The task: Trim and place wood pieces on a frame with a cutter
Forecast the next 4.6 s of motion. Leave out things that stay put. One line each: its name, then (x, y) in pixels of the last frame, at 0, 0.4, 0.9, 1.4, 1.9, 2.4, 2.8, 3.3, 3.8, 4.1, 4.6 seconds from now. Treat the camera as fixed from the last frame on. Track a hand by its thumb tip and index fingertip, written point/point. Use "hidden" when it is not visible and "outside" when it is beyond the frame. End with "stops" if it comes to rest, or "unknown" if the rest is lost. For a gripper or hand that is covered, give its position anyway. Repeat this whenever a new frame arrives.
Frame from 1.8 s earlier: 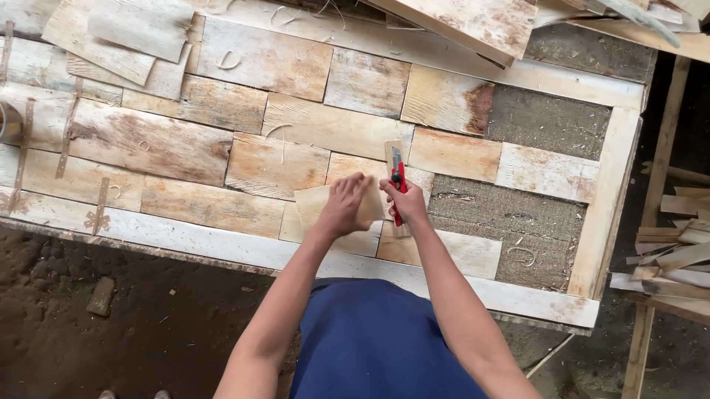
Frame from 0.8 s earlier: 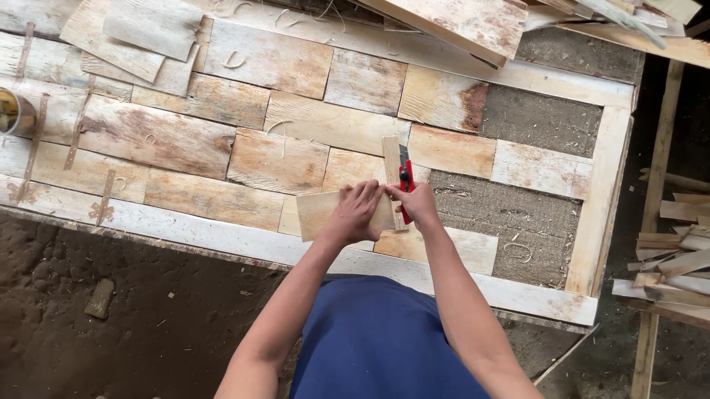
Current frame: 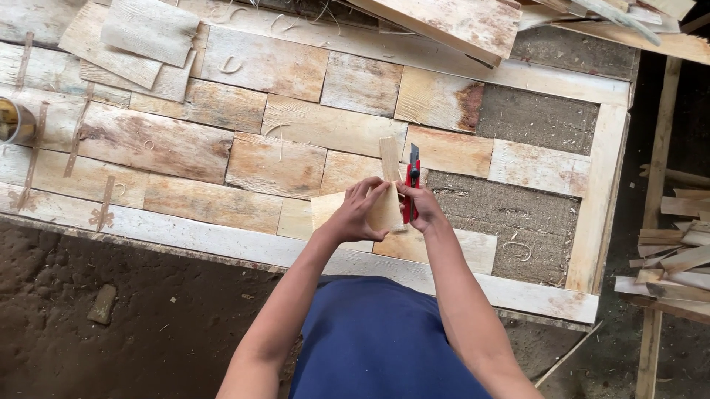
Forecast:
red utility knife: (412, 182) (405, 183) (371, 184) (366, 181) (365, 181) (362, 181) (364, 185) (398, 187) (378, 172) (365, 160) (396, 152)
pale rectangular wood veneer piece: (355, 214) (337, 200) (324, 197) (321, 197) (321, 197) (321, 199) (321, 198) (323, 201) (301, 201) (295, 195) (312, 176)
left hand: (382, 236)/(388, 184) (368, 221)/(370, 173) (356, 212)/(351, 172) (356, 211)/(351, 173) (356, 210)/(351, 173) (356, 211)/(351, 174) (356, 212)/(350, 172) (355, 216)/(353, 171) (335, 214)/(329, 170) (330, 209)/(326, 167) (342, 193)/(343, 155)
right hand: (396, 182)/(400, 185) (394, 179)/(392, 187) (365, 187)/(373, 194) (361, 186)/(371, 191) (360, 187)/(370, 191) (356, 188)/(367, 193) (357, 190)/(367, 199) (382, 190)/(387, 193) (369, 180)/(374, 182) (362, 171)/(364, 174) (385, 149)/(387, 157)

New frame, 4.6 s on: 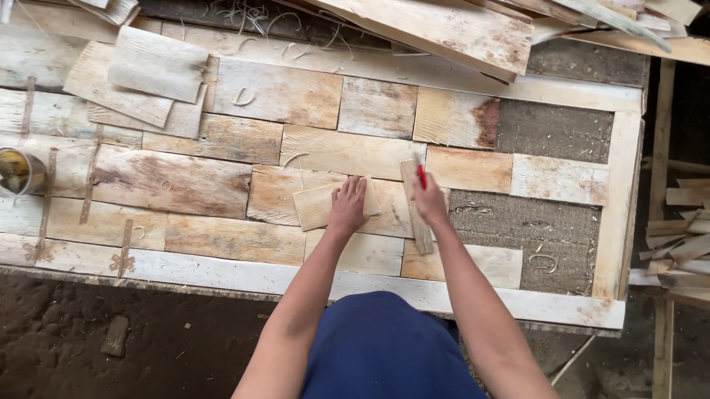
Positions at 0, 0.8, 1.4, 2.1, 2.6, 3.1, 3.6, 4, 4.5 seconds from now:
red utility knife: (422, 177) (381, 205) (384, 221) (393, 224) (383, 218) (386, 226) (385, 217) (383, 218) (407, 231)
right hand: (411, 176)/(412, 182) (376, 211)/(384, 216) (379, 226)/(388, 230) (386, 229)/(394, 235) (378, 223)/(387, 227) (381, 233)/(390, 237) (379, 222)/(390, 224) (378, 224)/(389, 226) (394, 241)/(404, 242)

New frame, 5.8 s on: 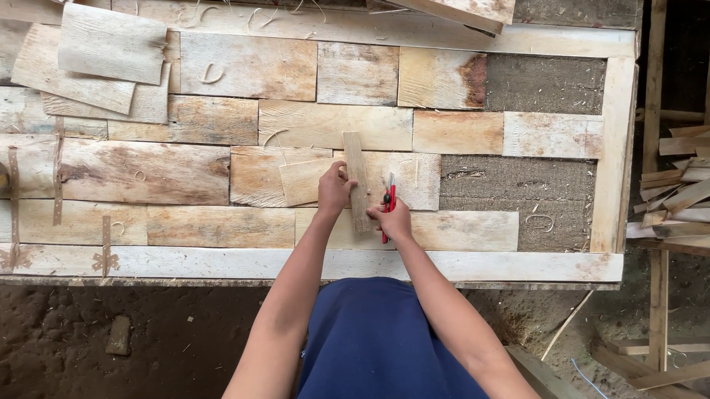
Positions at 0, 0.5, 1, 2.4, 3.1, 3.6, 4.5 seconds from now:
red utility knife: (389, 205) (389, 203) (390, 204) (390, 203) (376, 189) (368, 185) (376, 203)
left hand: (355, 183)/(345, 164) (360, 189)/(351, 159) stops
right hand: (368, 213)/(380, 206) (368, 212)/(380, 206) (369, 211)/(380, 205) (371, 212)/(382, 206) (366, 194)/(374, 199) (360, 193)/(371, 196) (368, 210)/(377, 217)

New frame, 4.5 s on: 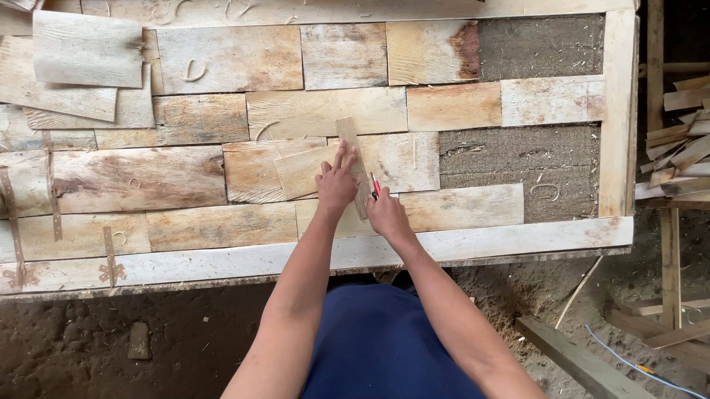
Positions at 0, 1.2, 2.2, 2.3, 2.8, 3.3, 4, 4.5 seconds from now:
red utility knife: (376, 190) (370, 184) (368, 175) (368, 174) (371, 189) (374, 185) (368, 176) (375, 193)
right hand: (368, 197)/(378, 204) (365, 193)/(372, 198) (361, 183)/(372, 187) (361, 183)/(372, 187) (366, 198)/(375, 202) (366, 191)/(377, 195) (361, 184)/(372, 188) (369, 202)/(378, 205)

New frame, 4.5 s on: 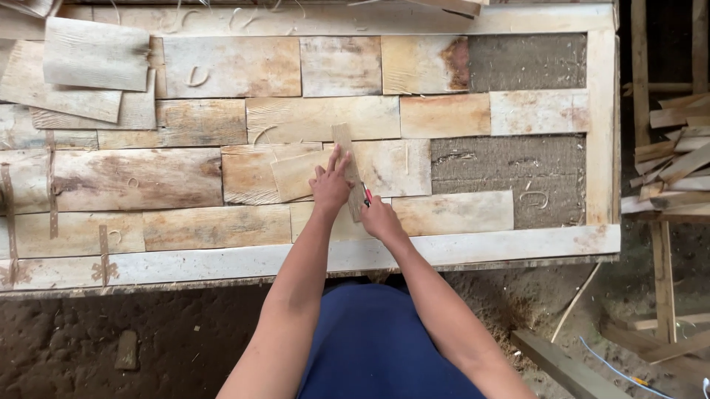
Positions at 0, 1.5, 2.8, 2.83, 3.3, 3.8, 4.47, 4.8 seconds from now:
red utility knife: (368, 196) (374, 186) (397, 222) stops
pale rectangular wood veneer piece: (313, 174) (313, 174) (344, 182) (344, 182) (338, 186) (333, 193) (350, 203) (347, 206)
narrow wooden straightedge strip: (351, 173) (355, 168) (342, 151) stops
left hand: (352, 185)/(348, 155) (346, 195)/(335, 148) (370, 204)/(365, 155) (371, 204)/(365, 155) (371, 203)/(362, 156) (373, 206)/(359, 160) (370, 176)/(375, 175) (372, 175)/(377, 176)
right hand: (362, 205)/(371, 209) (367, 194)/(381, 186) (394, 175)/(391, 176) (394, 174)/(391, 176) (390, 176)/(389, 178) (396, 177)/(396, 174) (385, 177)/(386, 174) (389, 171)/(387, 174)

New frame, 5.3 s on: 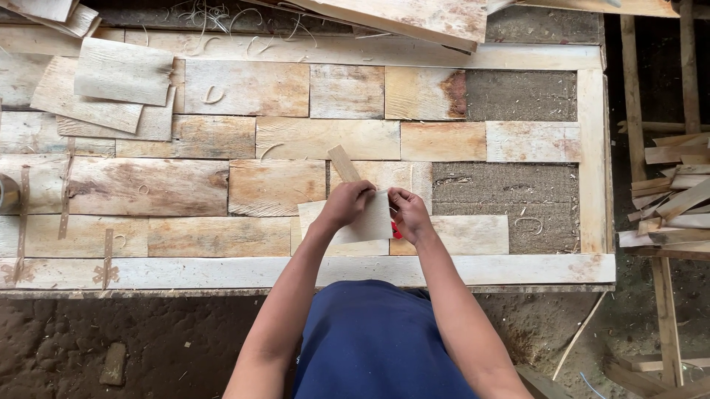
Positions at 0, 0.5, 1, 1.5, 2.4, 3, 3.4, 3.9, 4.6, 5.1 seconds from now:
red utility knife: (396, 231) (376, 206) (382, 185) (385, 170) (360, 166) (358, 164) (359, 164) (360, 172) (356, 163) (366, 174)
pale rectangular wood veneer piece: (346, 219) (302, 216) (307, 216) (323, 195) stops
narrow wooden straightedge strip: (346, 167) (358, 189) (365, 174) (397, 164) (400, 170) stops
left hand: (373, 191)/(376, 191) (327, 191)/(329, 190) (334, 190)/(332, 188) (352, 182)/(352, 169) (355, 203)/(355, 177) stops
right hand: (390, 188)/(387, 191) (378, 219)/(382, 211) (371, 212)/(386, 202) (381, 192)/(388, 191) (359, 189)/(369, 193) (358, 188)/(368, 192) (359, 188)/(368, 191) (361, 193)/(371, 197) (358, 188)/(368, 191) (365, 197)/(373, 203)

